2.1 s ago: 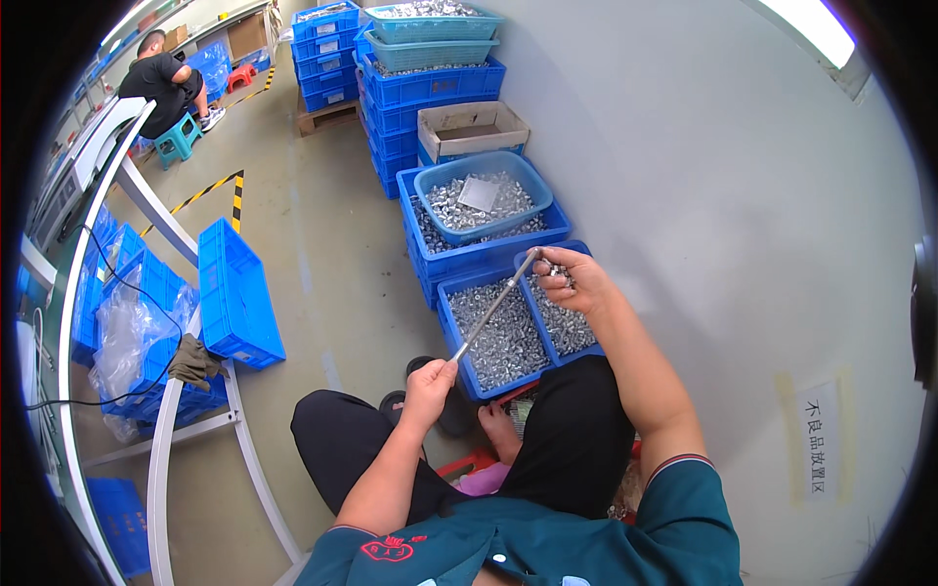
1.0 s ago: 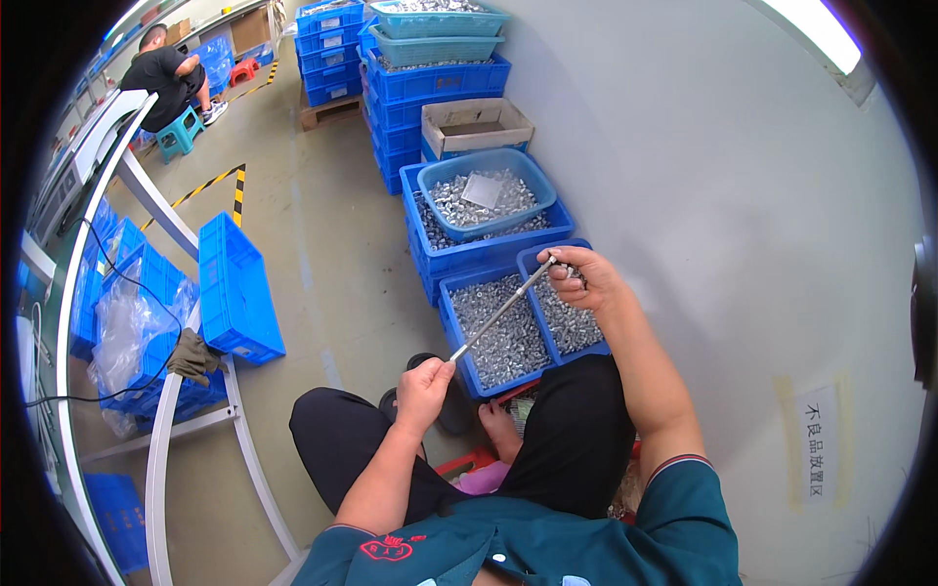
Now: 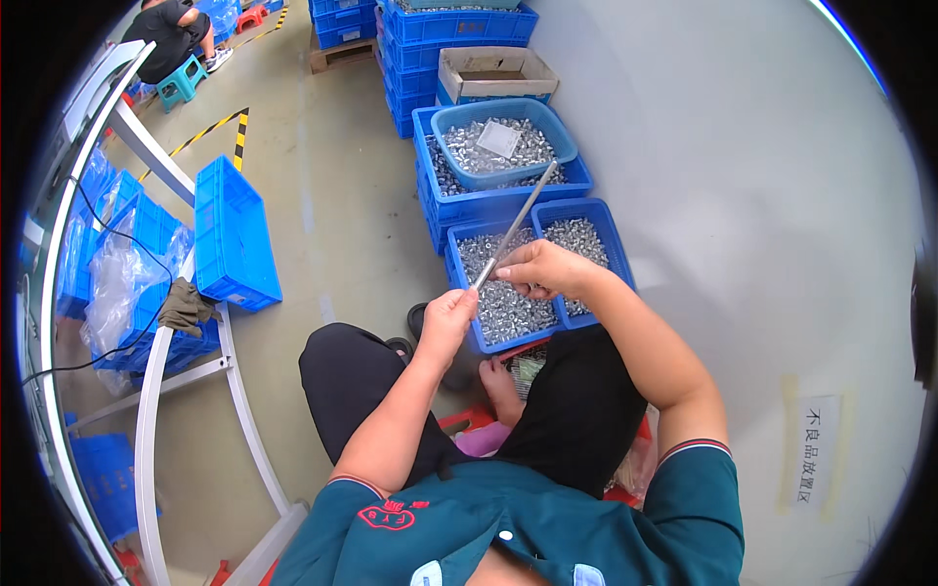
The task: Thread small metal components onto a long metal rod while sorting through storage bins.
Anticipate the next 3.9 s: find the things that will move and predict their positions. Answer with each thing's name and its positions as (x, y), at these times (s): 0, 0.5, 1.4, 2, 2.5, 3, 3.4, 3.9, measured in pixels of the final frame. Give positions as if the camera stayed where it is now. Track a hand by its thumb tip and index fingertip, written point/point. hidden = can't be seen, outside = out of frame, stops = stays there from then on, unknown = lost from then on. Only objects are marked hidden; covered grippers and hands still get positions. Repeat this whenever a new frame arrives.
long metal rod: (516, 226) (508, 246) (509, 242) (517, 259) (513, 260) (511, 244) (521, 261) hidden
handful of small metal components: (528, 281) (576, 230) (547, 262) (585, 221) (577, 227) (571, 237) (591, 219) (589, 226)
left hand: (473, 289)/(470, 315) (462, 308)/(459, 331) (462, 307)/(459, 329) (460, 315)/(452, 337) (464, 315)/(458, 338) (462, 307)/(459, 329) (464, 317)/(455, 339) unknown
right hand: (504, 266)/(501, 277) (566, 208)/(555, 211) (528, 246)/(517, 250) (582, 195)/(570, 199) (562, 199)/(555, 201) (560, 218)/(544, 217) (591, 193)/(578, 195) (586, 197)/(570, 196)

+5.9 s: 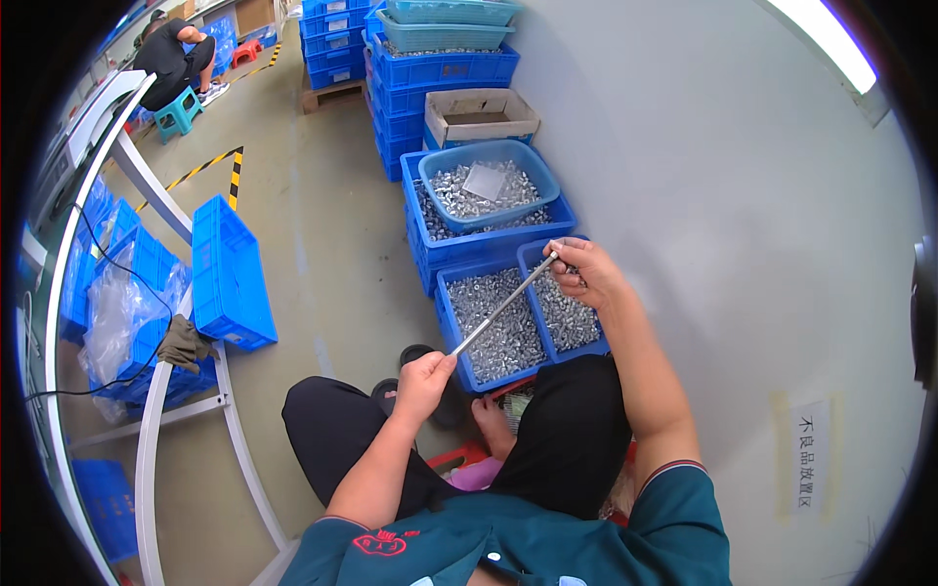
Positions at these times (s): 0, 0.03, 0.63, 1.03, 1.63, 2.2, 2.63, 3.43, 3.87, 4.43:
long metal rod: (503, 306) (503, 306) (499, 287) (502, 293) stops
handful of small metal components: (570, 268) (571, 268) (559, 281) (559, 279) (570, 268) (540, 301) (568, 262) (568, 270) (561, 270) (566, 261)
right hand: (557, 242)/(550, 252) (556, 243)/(550, 253) (545, 258)/(539, 273) (551, 258)/(538, 264) (563, 235)/(554, 250) (516, 281)/(504, 293) (564, 241)/(554, 245) (553, 244)/(546, 252) (549, 245)/(535, 251) (563, 230)/(553, 247)

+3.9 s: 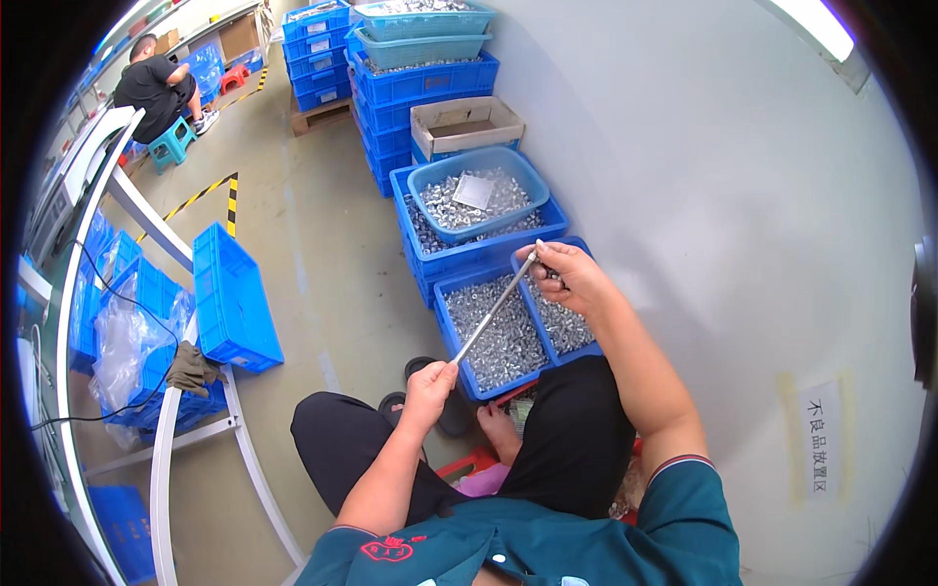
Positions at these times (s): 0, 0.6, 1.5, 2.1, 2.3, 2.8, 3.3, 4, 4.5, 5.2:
long metal rod: (495, 308) (498, 306) (498, 310) (496, 303) (487, 292) (481, 289) (485, 294) (493, 301) (497, 309) (497, 309)
handful of small metal components: (551, 272) (556, 263) (553, 267) (536, 287) (521, 309) (547, 294) (547, 291) (550, 267) stops
right hand: (537, 248)/(524, 256) (551, 232)/(542, 250) (538, 244)/(537, 259) (517, 271)/(515, 278) (496, 298)/(491, 304) (534, 275)/(532, 289) (534, 276)/(529, 283) (544, 248)/(535, 259) (541, 241)/(534, 249) (535, 243)/(529, 247)

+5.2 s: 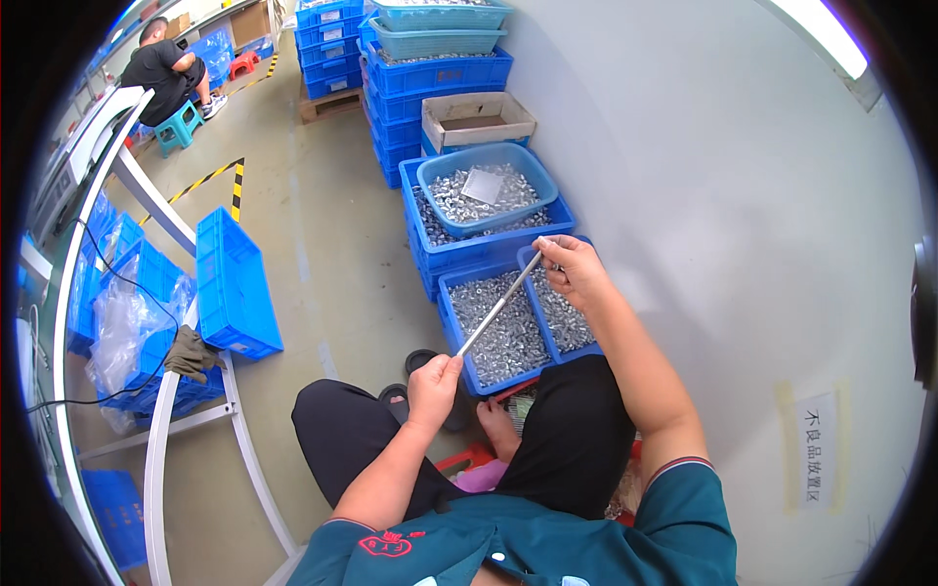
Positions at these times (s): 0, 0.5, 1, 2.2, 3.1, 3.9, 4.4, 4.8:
handful of small metal components: (555, 267) (555, 260) (560, 263) (566, 254) (554, 257) (561, 265) (558, 262) (531, 292)
right hand: (542, 240)/(535, 244) (548, 233)/(539, 236) (552, 233)/(540, 236) (560, 231)/(554, 239) (551, 232)/(545, 243) (548, 235)/(541, 240) (541, 242)/(544, 249) (510, 277)/(503, 282)

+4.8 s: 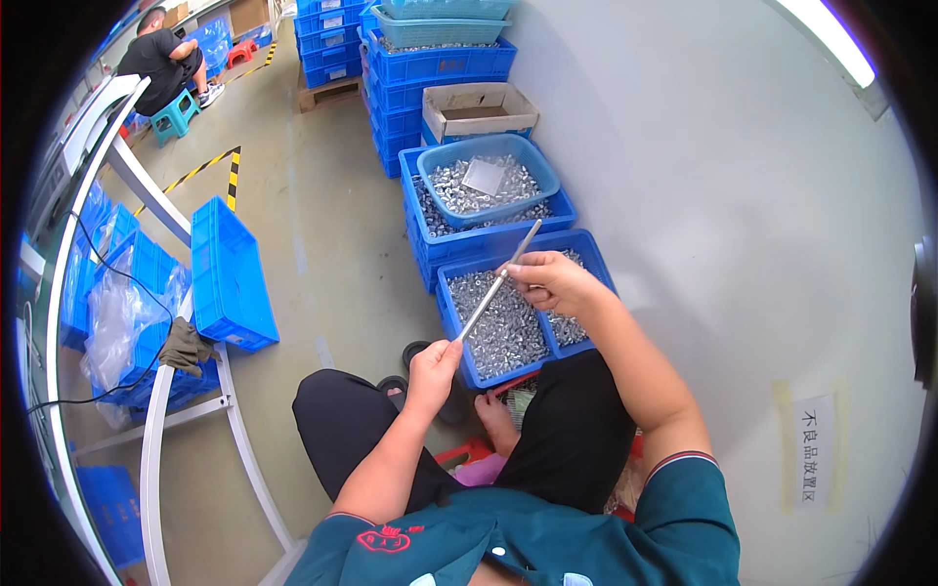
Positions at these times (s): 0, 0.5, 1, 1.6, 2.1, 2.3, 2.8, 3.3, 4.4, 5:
long metal rod: (500, 280) (499, 289) (505, 301) (498, 288) (520, 309) (525, 310) (530, 303) (538, 302) (538, 298) (511, 283)
handful of small metal components: (535, 286) (561, 255) (564, 258) (556, 279) (581, 245) (582, 243) (584, 237) (581, 238) (583, 239) (569, 242)
left hand: (457, 344)/(451, 367) (455, 350)/(451, 372) (457, 356)/(448, 377) (457, 348)/(456, 371) (472, 358)/(467, 382) (475, 361)/(470, 383) (488, 360)/(484, 384) (504, 364)/(504, 387) (505, 355)/(505, 376) (478, 350)/(481, 370)
right hand: (514, 270)/(506, 275) (556, 232)/(546, 242) (556, 233)/(548, 246) (538, 252)/(534, 269) (589, 215)/(579, 227) (594, 215)/(582, 224) (598, 212)/(589, 221) (602, 210)/(593, 221) (600, 210)/(592, 220) (566, 227)/(563, 221)

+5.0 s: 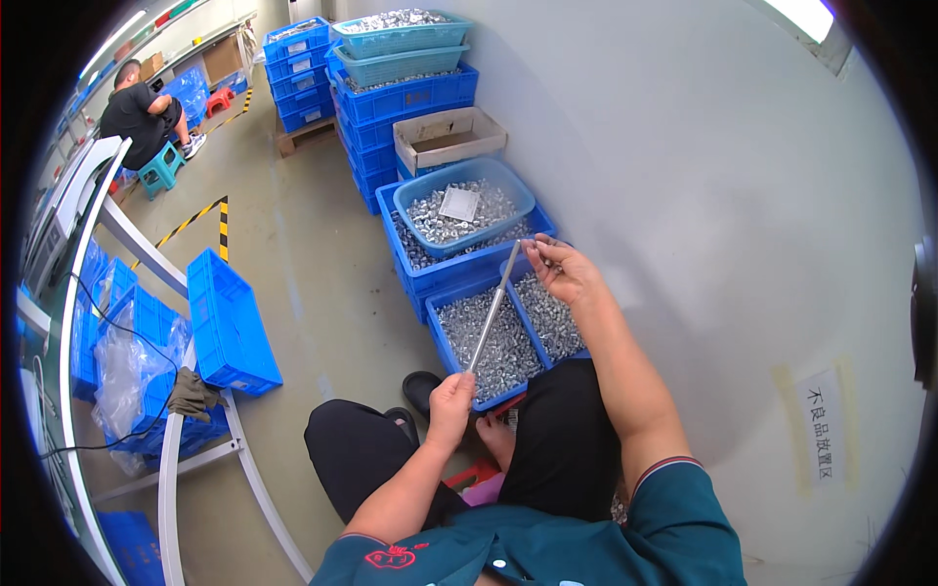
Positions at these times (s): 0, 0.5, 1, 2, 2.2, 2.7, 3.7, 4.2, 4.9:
handful of small metal components: (547, 258) (544, 256) (540, 249) (540, 268) (539, 275) (525, 300) (537, 277) (516, 301) (541, 270)
left hand: (468, 375)/(474, 394) (461, 381)/(463, 401) (460, 383)/(461, 403) (456, 384)/(454, 402) stops
right hand: (541, 244)/(538, 238) (544, 232)/(538, 240) (548, 228)/(538, 241) (532, 247)/(523, 251) (524, 251)/(519, 257) (504, 287)/(503, 289) (528, 254)/(518, 258) (497, 286)/(490, 288) (535, 239)/(527, 258)

